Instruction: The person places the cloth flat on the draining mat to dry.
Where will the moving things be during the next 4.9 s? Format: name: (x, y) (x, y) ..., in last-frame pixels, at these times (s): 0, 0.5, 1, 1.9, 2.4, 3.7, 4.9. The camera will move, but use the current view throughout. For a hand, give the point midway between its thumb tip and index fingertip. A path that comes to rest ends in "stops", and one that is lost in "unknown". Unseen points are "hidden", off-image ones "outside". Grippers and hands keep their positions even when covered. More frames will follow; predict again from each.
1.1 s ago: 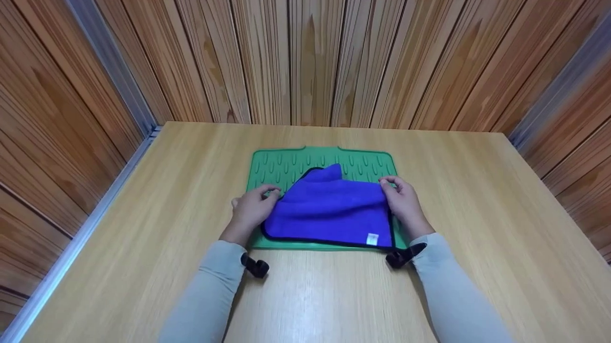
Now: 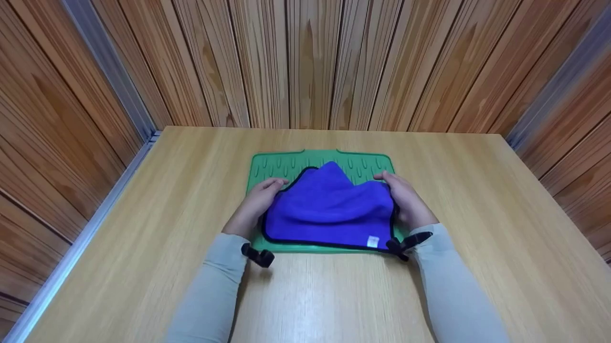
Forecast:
left hand: (290, 182) (287, 182) (288, 168) (289, 164) (291, 166) (285, 167) (286, 179)
right hand: (384, 176) (389, 172) (384, 164) (384, 159) (378, 163) (369, 163) (371, 179)

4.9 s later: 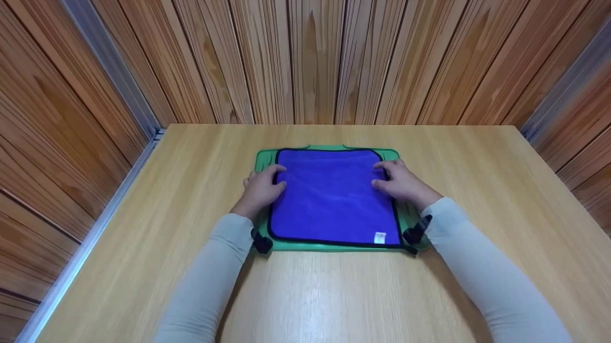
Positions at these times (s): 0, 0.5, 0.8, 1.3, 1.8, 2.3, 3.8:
left hand: (290, 176) (288, 193) (287, 203) (284, 211) (280, 215) (282, 222) (286, 228)
right hand: (378, 175) (386, 198) (392, 211) (394, 224) (396, 231) stops

